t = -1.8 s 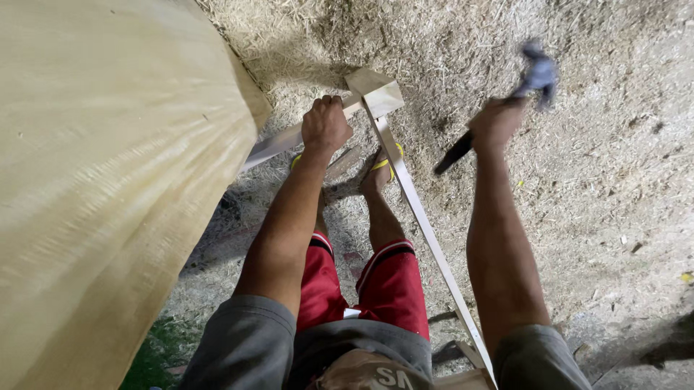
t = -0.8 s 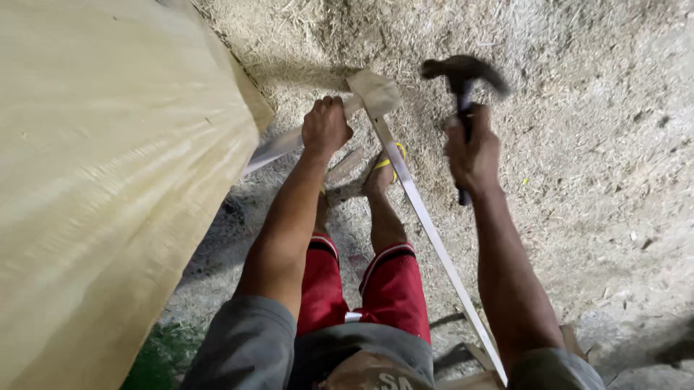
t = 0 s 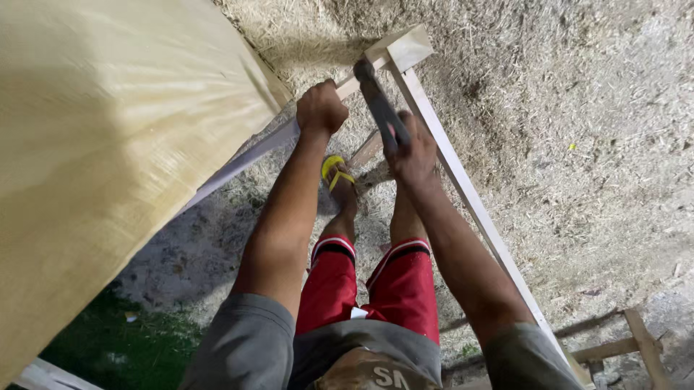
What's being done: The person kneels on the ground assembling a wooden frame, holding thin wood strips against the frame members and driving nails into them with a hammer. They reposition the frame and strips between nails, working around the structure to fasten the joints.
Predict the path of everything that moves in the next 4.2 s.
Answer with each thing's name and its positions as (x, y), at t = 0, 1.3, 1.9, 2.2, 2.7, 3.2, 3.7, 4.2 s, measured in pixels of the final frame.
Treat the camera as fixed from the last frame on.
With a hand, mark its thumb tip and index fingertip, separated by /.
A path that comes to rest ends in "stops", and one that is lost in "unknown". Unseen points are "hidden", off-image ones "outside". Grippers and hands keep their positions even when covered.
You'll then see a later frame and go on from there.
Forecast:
claw hammer with black handle: (388, 117) (384, 101) (389, 94) (394, 109) (393, 93) (392, 84) (390, 91) (520, 49)
left hand: (338, 101)/(335, 91) (339, 100)/(339, 88) (341, 91)/(336, 87) (338, 92)/(337, 89) (338, 87)/(336, 86) (333, 73)/(334, 74) (338, 90)/(337, 83) (376, 67)/(372, 70)
right hand: (382, 116)/(393, 114) (386, 111)/(396, 103) (390, 115)/(405, 112) (390, 109)/(404, 107) (395, 111)/(404, 107) (387, 102)/(403, 101) (386, 107)/(402, 101) (511, 54)/(507, 69)

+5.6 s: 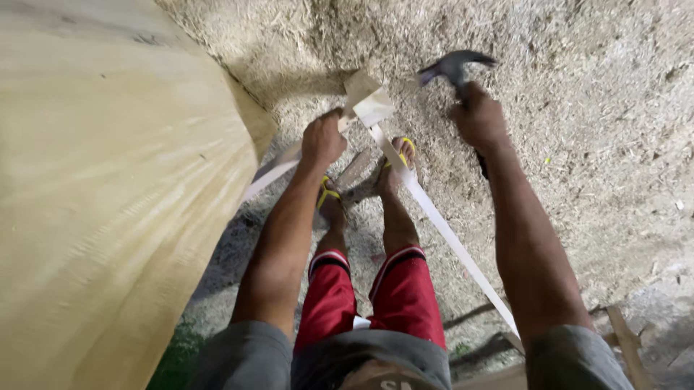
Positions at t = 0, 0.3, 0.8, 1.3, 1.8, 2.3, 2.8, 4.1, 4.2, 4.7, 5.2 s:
claw hammer with black handle: (462, 93) (427, 112) (430, 101) (427, 103) (437, 78) (458, 66) (515, 54) (510, 62) (479, 66) (428, 78) (444, 74)
wooden frame with corner post: (369, 115) (368, 118) (369, 111) (369, 100) (368, 85) (367, 80) (367, 76) (370, 79) (368, 78) (365, 84) (367, 86)
left hand: (338, 132)/(343, 109) (340, 131)/(345, 110) (337, 129)/(340, 110) (335, 117)/(328, 101) (327, 102)/(326, 92) (333, 95)/(329, 85) (327, 95)/(327, 87) (333, 90)/(331, 83) (332, 87)/(331, 82) (340, 91)/(337, 90) (336, 95)/(336, 88)
right hand: (455, 103)/(456, 93) (440, 119)/(441, 112) (447, 103)/(452, 105) (416, 111)/(421, 114) (440, 90)/(444, 87) (446, 80)/(450, 76) (487, 67)/(489, 56) (479, 70)/(479, 59) (456, 80)/(455, 71) (441, 86)/(443, 77) (445, 82)/(448, 76)

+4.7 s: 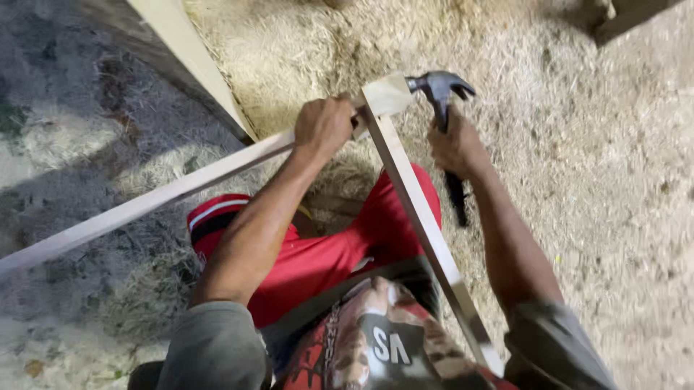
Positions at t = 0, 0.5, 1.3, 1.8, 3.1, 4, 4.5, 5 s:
claw hammer with black handle: (441, 116) (458, 114) (426, 123) (451, 115) (455, 116) (479, 108) (551, 92) (509, 94)
left hand: (349, 109)/(345, 110) (344, 110)/(344, 107) (331, 113)/(332, 100) (333, 116)/(337, 104) (331, 110)/(334, 101) (336, 112)/(337, 101) (333, 114)/(334, 101) (329, 110)/(332, 100)
right hand: (455, 125)/(457, 116) (459, 123)/(462, 118) (434, 135)/(434, 135) (450, 132)/(456, 127) (449, 127)/(449, 124) (462, 120)/(460, 129) (503, 106)/(501, 101) (489, 94)/(485, 100)

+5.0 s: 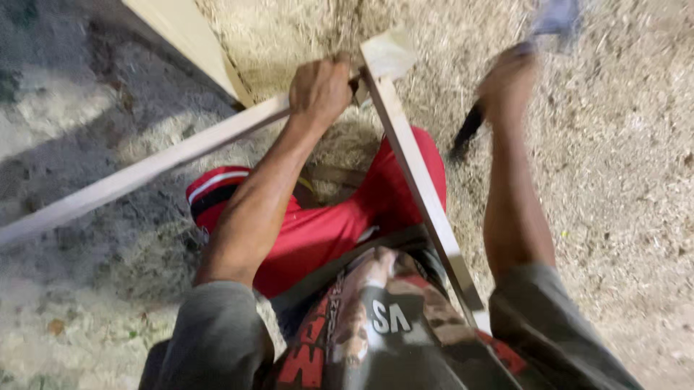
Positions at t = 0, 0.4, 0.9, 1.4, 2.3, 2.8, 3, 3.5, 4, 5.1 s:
claw hammer with black handle: (526, 51) (534, 52) (471, 78) (426, 90) (424, 91) (440, 89) (543, 64) (494, 68) (441, 83) (444, 86)
left hand: (331, 71)/(334, 60) (337, 70)/(339, 59) (335, 69)/(339, 58) (335, 71)/(342, 55) (334, 73)/(337, 55) (340, 80)/(343, 64) (338, 78)/(340, 54) (341, 72)/(341, 58) (344, 68)/(350, 58) (324, 78)/(325, 59)
right hand: (504, 51)/(499, 58) (502, 60)/(505, 53) (469, 79)/(469, 75) (461, 69)/(469, 66) (426, 98)/(432, 93) (442, 97)/(447, 91) (489, 72)/(487, 78) (484, 77)/(482, 76) (453, 92)/(453, 84) (438, 99)/(440, 96)

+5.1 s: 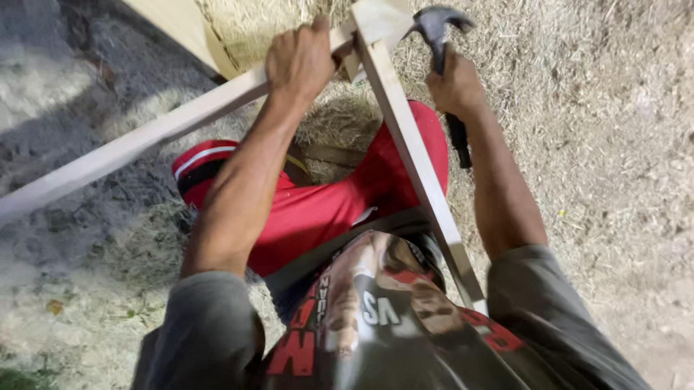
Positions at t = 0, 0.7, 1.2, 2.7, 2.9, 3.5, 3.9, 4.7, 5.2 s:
claw hammer with black handle: (439, 60) (436, 62) (555, 39) (466, 49) (584, 52) (493, 34) (448, 50) (430, 61) (547, 50)
left hand: (312, 51)/(314, 30) (316, 43)/(318, 19) (307, 46)/(314, 19) (305, 48)/(314, 16) (308, 45)/(316, 15) (307, 42)/(315, 15) (312, 35)/(315, 8) (312, 33)/(321, 4) (312, 35)/(320, 9)
right hand: (433, 74)/(435, 71) (442, 75)/(444, 68) (532, 48)/(528, 47) (459, 63)/(457, 59) (616, 14)/(613, 2) (485, 52)/(496, 39) (448, 70)/(455, 46) (424, 72)/(435, 61) (518, 45)/(530, 32)

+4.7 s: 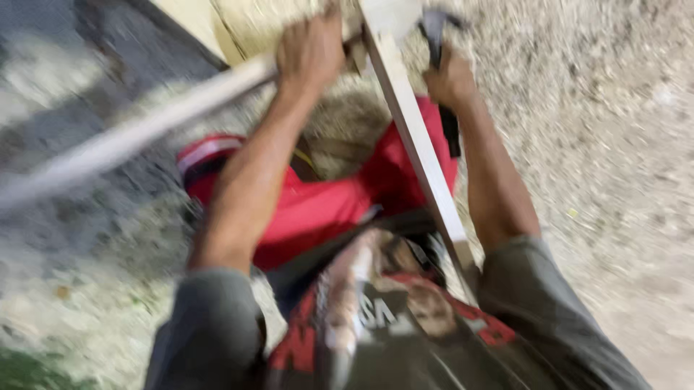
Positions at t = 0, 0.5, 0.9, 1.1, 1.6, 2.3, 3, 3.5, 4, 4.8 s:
claw hammer with black handle: (436, 56) (558, 45) (448, 51) (588, 28) (442, 48) (455, 35) (469, 32) (580, 33) (517, 23) (460, 58)
left hand: (315, 27)/outside (316, 29)/(324, 3) (313, 27)/outside (315, 30)/outside (318, 28)/outside (320, 18)/(323, 8) (329, 27)/(332, 17) (328, 15)/(330, 10) (321, 21)/outside (311, 21)/(317, 16)
right hand: (430, 68)/(441, 56) (528, 40)/(540, 26) (447, 67)/(449, 57) (574, 29)/(563, 25) (438, 64)/(444, 53) (444, 54)/(450, 46) (459, 50)/(469, 32) (593, 4)/outside (507, 43)/(510, 29) (454, 69)/(455, 65)

